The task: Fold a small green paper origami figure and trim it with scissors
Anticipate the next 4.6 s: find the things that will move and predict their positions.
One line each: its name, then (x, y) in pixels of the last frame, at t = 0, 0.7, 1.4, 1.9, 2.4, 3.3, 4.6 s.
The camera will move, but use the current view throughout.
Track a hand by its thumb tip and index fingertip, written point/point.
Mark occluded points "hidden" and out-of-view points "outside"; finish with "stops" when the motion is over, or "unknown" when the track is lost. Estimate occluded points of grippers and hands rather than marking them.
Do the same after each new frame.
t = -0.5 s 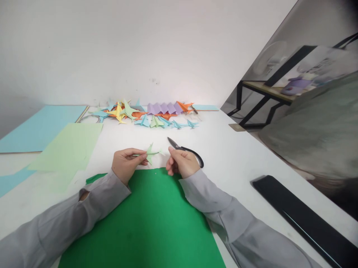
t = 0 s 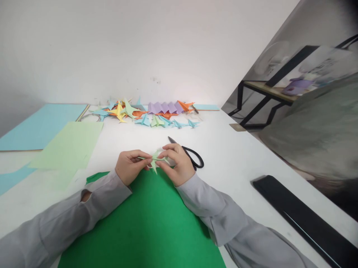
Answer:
small light green origami crane: (154, 161) (156, 164) (157, 161) (160, 151) (153, 158) (158, 156) (174, 140)
left hand: (154, 160)/(153, 159) (158, 164)/(156, 163) (157, 161)/(155, 161) (147, 148)/(146, 149) (150, 153)/(149, 152) (144, 149)/(144, 151) (145, 150)/(143, 151)
right hand: (158, 161)/(158, 159) (159, 161)/(158, 162) (161, 160)/(161, 163) (168, 152)/(166, 153) (165, 159)/(161, 160) (169, 157)/(167, 157) (182, 142)/(181, 142)

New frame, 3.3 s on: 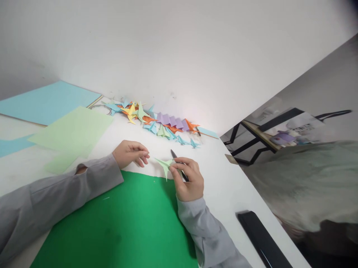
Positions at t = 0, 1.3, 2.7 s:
small light green origami crane: (166, 165) (181, 154) (191, 138)
right hand: (173, 168)/(171, 168) (186, 157)/(185, 157) (213, 153)/(217, 152)

